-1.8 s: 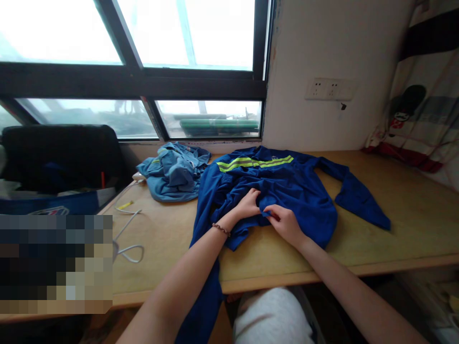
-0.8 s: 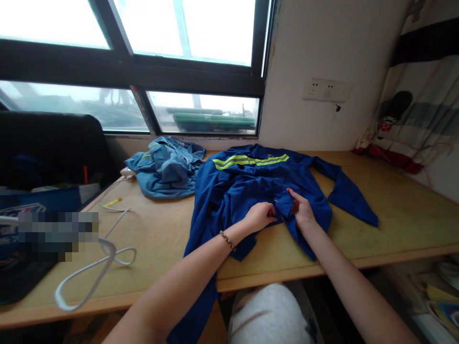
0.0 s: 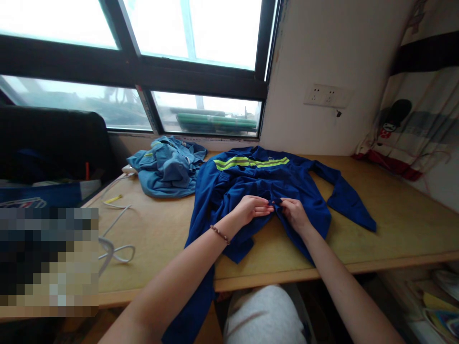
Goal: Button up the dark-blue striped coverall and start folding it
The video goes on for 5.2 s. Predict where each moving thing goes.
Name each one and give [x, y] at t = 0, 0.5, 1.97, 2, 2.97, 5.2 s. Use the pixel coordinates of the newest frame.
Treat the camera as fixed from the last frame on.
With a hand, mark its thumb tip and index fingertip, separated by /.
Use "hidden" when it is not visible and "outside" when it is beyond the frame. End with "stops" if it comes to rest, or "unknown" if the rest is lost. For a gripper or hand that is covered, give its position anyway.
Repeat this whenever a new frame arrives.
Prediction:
dark-blue coverall with yellow stripes: [258, 194] [258, 194] [258, 196] [258, 196] [260, 197] [278, 257]
left hand: [267, 205]/[268, 202] [269, 203]/[269, 201] [266, 208]/[264, 203] [266, 208]/[264, 203] [271, 211]/[266, 199] [173, 330]/[180, 294]
right hand: [279, 203]/[275, 203] [281, 201]/[278, 202] [268, 210]/[272, 207] [268, 210]/[272, 207] [268, 230]/[269, 201] [415, 282]/[404, 267]

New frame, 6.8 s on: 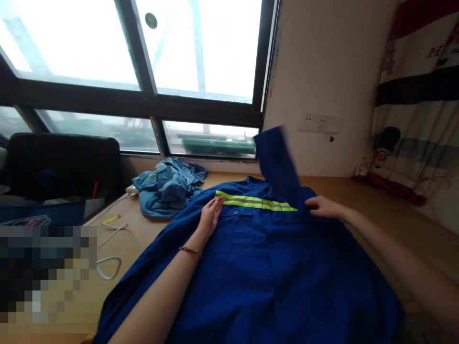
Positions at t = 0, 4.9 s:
right hand: [311, 215]/[301, 210] [297, 239]/[297, 235]

